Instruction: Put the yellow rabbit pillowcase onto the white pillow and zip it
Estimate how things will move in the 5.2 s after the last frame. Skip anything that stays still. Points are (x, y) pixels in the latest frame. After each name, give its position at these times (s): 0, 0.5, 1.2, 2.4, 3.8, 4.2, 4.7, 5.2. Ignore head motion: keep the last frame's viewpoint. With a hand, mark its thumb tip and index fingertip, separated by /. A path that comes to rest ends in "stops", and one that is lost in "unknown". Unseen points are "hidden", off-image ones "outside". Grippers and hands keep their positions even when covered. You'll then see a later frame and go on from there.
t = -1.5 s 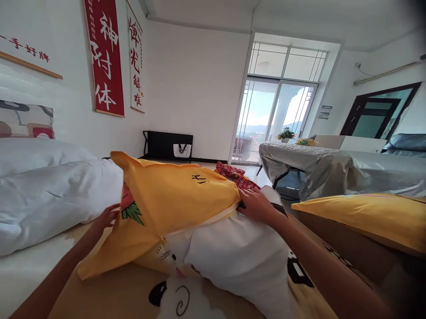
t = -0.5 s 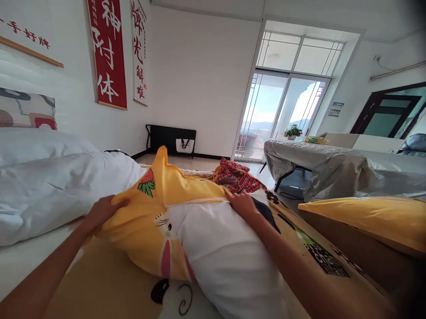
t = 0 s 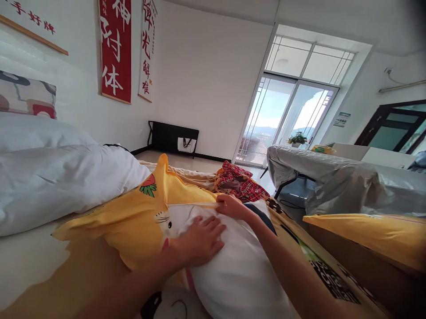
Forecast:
yellow rabbit pillowcase: (143, 215) (148, 214) (145, 218) (152, 220) (150, 218) (141, 216) (202, 152) (192, 200)
white pillow with dark side panel: (230, 257) (232, 262) (227, 238) (226, 230) (234, 264) (235, 259) (238, 202) (209, 247)
left hand: (221, 241)/(225, 229) (212, 242)/(215, 234) (195, 289)/(190, 284) (209, 225)/(198, 230) (206, 254)/(212, 249) (187, 275)/(214, 259) unknown
right hand: (220, 205)/(217, 206) (235, 212)/(232, 211) (219, 262)/(207, 249) unknown

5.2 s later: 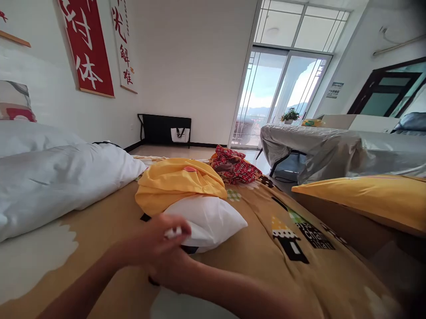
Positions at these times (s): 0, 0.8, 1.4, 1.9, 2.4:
yellow rabbit pillowcase: (180, 182) (172, 188) (167, 214) (178, 229) (171, 199)
white pillow with dark side panel: (203, 222) (191, 261) stops
left hand: (182, 231)/(191, 235) (184, 215)/(189, 220) (121, 262)/(122, 278) (155, 304)/(159, 263) (131, 216)/(137, 203)
right hand: (147, 262)/(160, 261) (213, 206)/(209, 183) (252, 214)/(241, 213) (265, 239)/(249, 224) (238, 244)/(230, 239)

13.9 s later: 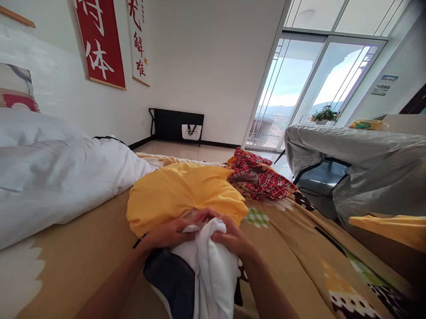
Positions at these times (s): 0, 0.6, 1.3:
white pillow with dark side panel: (200, 270) (200, 269) (196, 244)
left hand: (199, 235)/(198, 240) (201, 222)/(202, 234) (186, 200)/(182, 213)
right hand: (210, 238)/(197, 231) (198, 223)/(205, 235) (194, 273)/(193, 236)

